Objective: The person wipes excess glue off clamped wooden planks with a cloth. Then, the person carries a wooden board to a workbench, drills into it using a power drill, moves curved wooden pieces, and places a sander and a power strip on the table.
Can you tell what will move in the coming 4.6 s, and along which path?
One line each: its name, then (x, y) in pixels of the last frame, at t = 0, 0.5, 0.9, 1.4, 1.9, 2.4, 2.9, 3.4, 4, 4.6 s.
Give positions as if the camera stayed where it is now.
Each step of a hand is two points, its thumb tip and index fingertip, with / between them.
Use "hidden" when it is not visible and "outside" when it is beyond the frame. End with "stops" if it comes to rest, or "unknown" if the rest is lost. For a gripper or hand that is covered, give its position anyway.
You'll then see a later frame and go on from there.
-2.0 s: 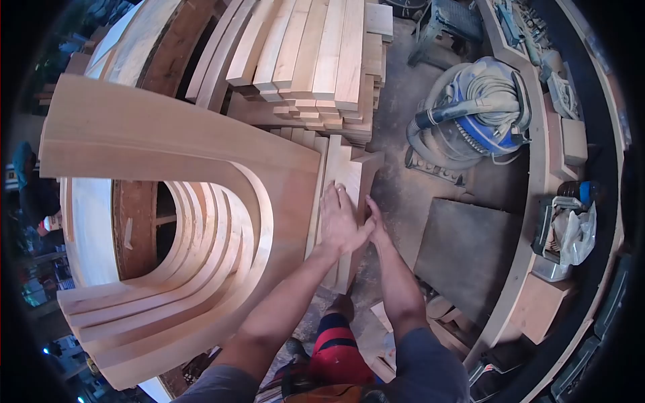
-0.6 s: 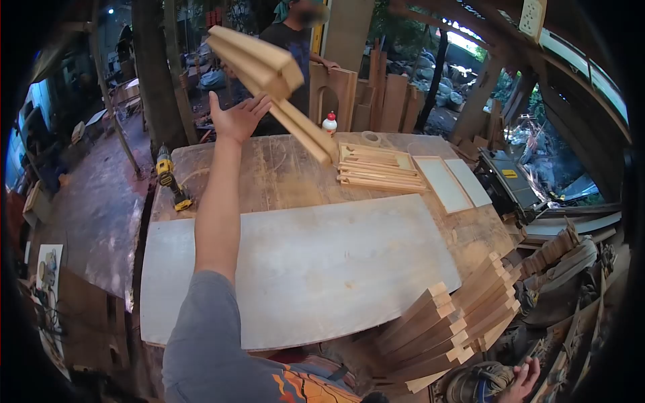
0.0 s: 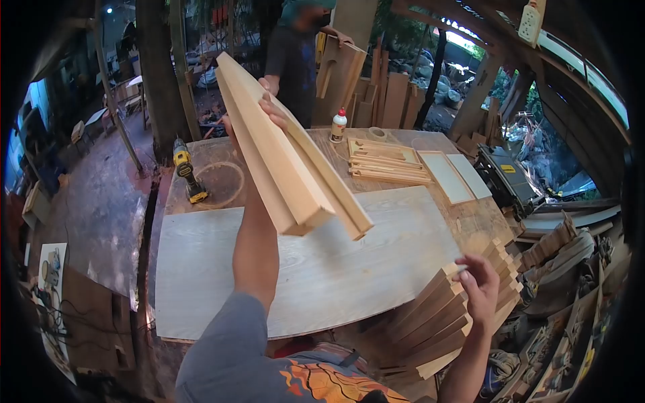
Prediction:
pair of arched wooden panels: (285, 151) (285, 220) (379, 288) (528, 399) (501, 395) (441, 378) (431, 366) (440, 368) stops
arched wooden panel: (340, 71) (340, 71) (340, 71) (340, 71) (340, 71) (340, 71) (340, 71) (340, 71) (353, 176) (503, 322)
left hand: (221, 125)/(262, 94) (252, 200)/(327, 205) outside/(391, 364) unknown
right hand: (463, 274)/(466, 256) (357, 181)/(314, 191) (449, 239)/(416, 214) unknown

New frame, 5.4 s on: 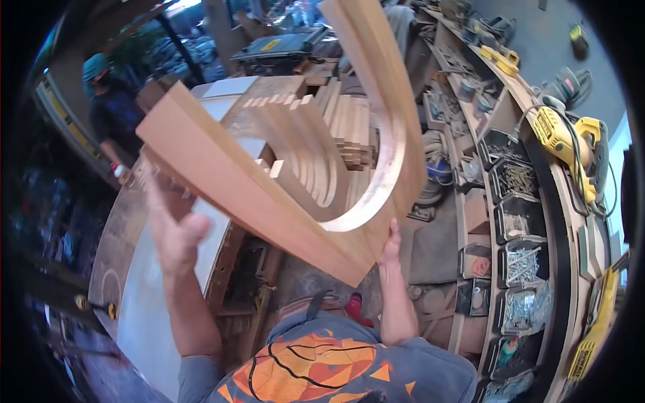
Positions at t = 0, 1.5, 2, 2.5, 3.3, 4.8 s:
arched wooden panel: (322, 227) (363, 202) hidden hidden hidden hidden
left hand: (202, 214)/(159, 155) (232, 331)/(210, 337) (186, 351)/(171, 353) (235, 391)/(231, 398) (152, 298)/(158, 290) outside
right hand: (398, 221)/(382, 211) (377, 257)/(381, 259) (202, 265)/(202, 260) (159, 295)/(159, 293) (189, 318)/(166, 299) (165, 392)/(150, 386)

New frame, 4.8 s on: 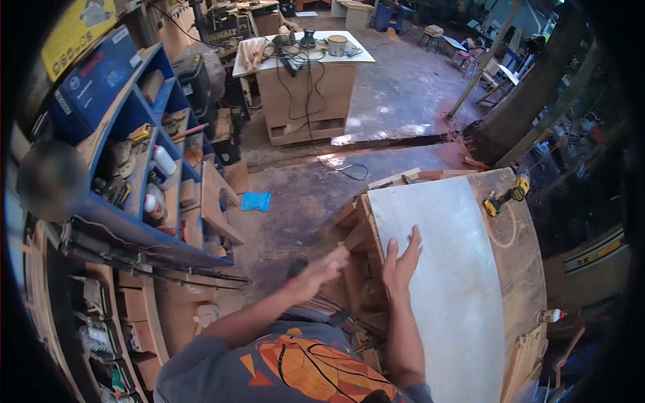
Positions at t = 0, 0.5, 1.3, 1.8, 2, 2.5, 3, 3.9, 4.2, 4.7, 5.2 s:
grey power strip: (289, 61) (289, 61) (289, 61) (289, 61) (284, 60) (285, 65) (290, 65) (300, 72) (311, 77) stops
left hand: (332, 259)/(344, 249) (259, 149)/(248, 140) (266, 66)/(256, 66) (287, 34)/(278, 32) (288, 37)/(280, 36) (280, 26)/(277, 29) (283, 33)/(280, 28) (285, 52)/(287, 47) (280, 44)/(279, 44) (302, 47)/(307, 42) (311, 53)/(309, 59)
right hand: (391, 242)/(413, 228) (334, 172)/(341, 163) (308, 63)/(316, 56) (282, 50)/(289, 42) (281, 57)/(289, 48) (289, 61)/(294, 53) (299, 60)/(302, 52) (307, 68)/(311, 63) (316, 74)/(319, 64) (319, 69)/(321, 60) (313, 69)/(312, 62)

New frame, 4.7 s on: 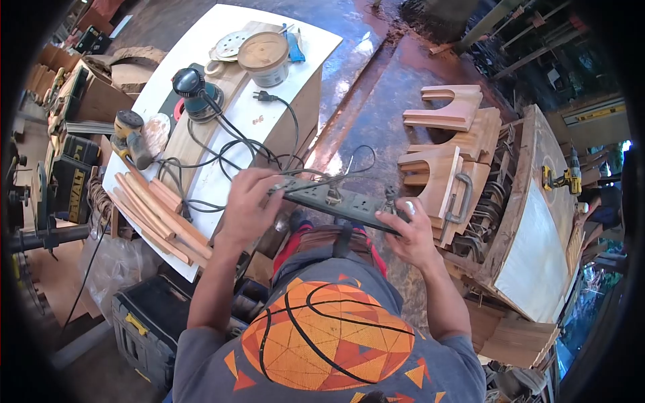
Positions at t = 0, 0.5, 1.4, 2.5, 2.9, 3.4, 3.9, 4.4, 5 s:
teal orbital sander: (198, 94) (198, 94) (198, 94) (155, 48) (169, 25) hidden (579, 177) (553, 237) (543, 245)
grey power strip: (338, 203) (323, 193) (323, 178) (427, 253) (525, 309) (542, 348) (528, 289) (523, 298) (532, 281)
left hand: (274, 190)/(276, 170) (322, 195)/(315, 197) (237, 209)/(240, 217) (121, 68)/(125, 72) unknown
right hand: (390, 233)/(382, 215) (374, 237)/(351, 220) (387, 201)/(362, 199) (443, 307)/(441, 285) (499, 349)/(511, 341) (516, 365)/(528, 363) (510, 318)/(523, 309) (506, 329)/(518, 321) (537, 302)/(545, 292)

